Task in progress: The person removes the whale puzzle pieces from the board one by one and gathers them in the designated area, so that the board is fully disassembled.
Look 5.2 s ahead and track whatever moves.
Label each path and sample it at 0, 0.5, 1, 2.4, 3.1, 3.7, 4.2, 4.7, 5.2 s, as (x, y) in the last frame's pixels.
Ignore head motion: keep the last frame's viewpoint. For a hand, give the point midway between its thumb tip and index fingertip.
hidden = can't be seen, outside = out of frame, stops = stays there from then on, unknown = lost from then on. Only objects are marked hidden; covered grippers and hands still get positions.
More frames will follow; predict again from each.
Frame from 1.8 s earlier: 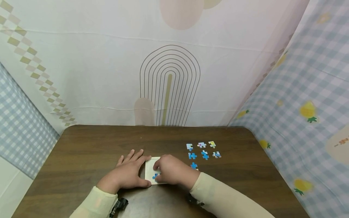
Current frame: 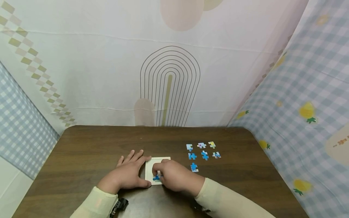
blue whale-belly edge puzzle piece: (156, 179) (158, 178) (167, 176) (206, 162) (208, 166) stops
right hand: (159, 175) (162, 175) (172, 173) (206, 159) (210, 162) (212, 162) (212, 161) (211, 162) (205, 158)

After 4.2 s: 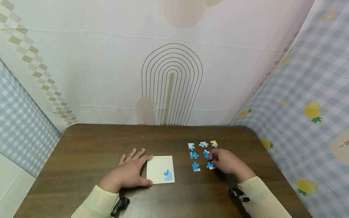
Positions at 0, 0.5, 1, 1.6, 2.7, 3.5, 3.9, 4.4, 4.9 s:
light blue corner puzzle piece: (168, 175) (168, 175) (168, 175) (168, 175) (168, 175) (167, 175) (169, 174) (168, 178) (189, 163)
right hand: (214, 161) (213, 161) (207, 158) (188, 162) (168, 173) (169, 176) (168, 175) (169, 178) (188, 160)

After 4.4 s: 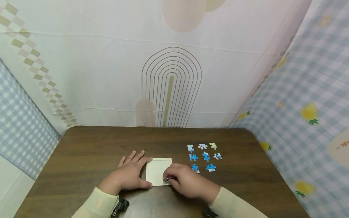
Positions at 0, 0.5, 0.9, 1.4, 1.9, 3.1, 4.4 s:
light blue corner puzzle piece: (167, 180) (189, 165) (203, 155) (219, 157) (222, 164) stops
right hand: (168, 179) (187, 162) (204, 153) (220, 154) (225, 160) (226, 164) (226, 163)

